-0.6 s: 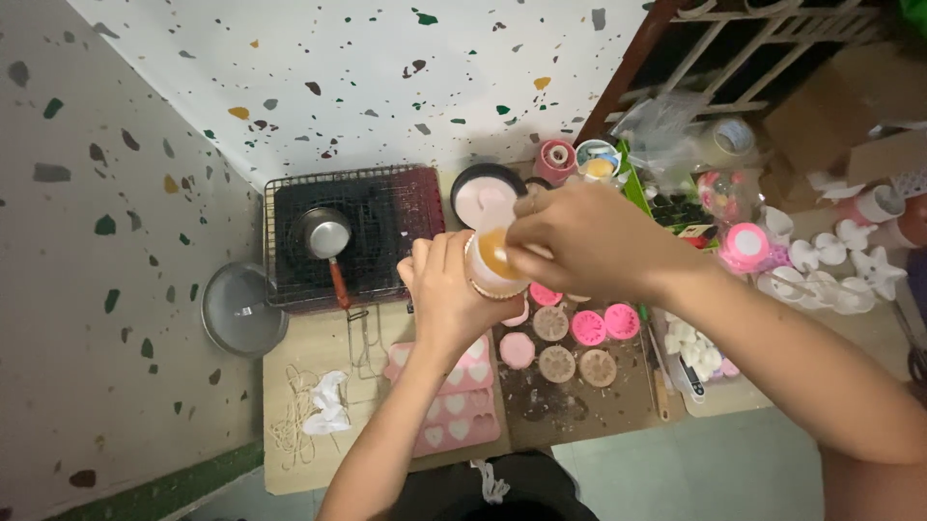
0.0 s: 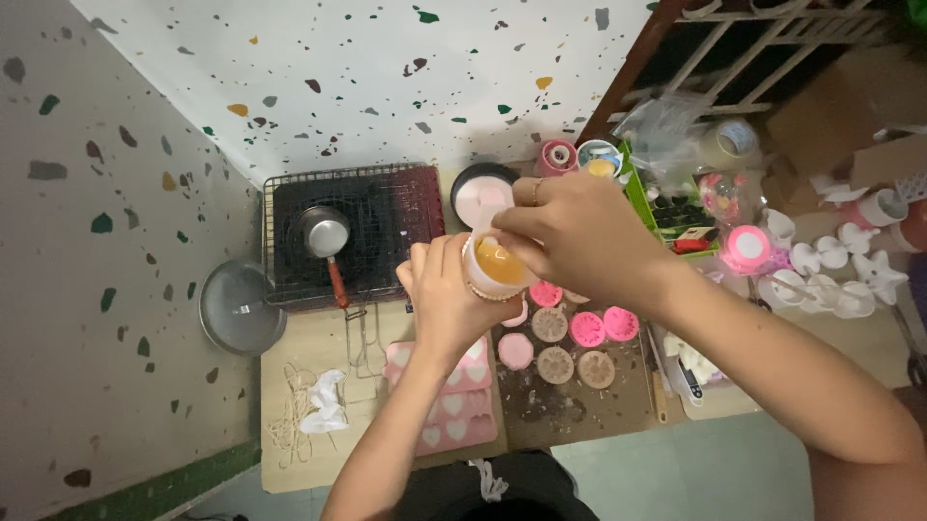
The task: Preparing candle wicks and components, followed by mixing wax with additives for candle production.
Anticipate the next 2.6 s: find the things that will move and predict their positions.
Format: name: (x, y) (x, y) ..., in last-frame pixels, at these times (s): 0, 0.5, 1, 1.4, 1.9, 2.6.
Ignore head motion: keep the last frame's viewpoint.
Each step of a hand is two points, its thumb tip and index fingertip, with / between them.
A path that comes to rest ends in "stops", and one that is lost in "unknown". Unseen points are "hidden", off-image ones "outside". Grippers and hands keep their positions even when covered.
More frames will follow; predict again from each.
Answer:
small white stirrer: (498, 249) (493, 248) (496, 243) (493, 270) hidden hidden
right hand: (506, 252)/(508, 243) (508, 257)/(509, 248) (509, 250)/(516, 246) (506, 265)/(522, 260) (507, 274)/(523, 275) (513, 276)/(529, 275)

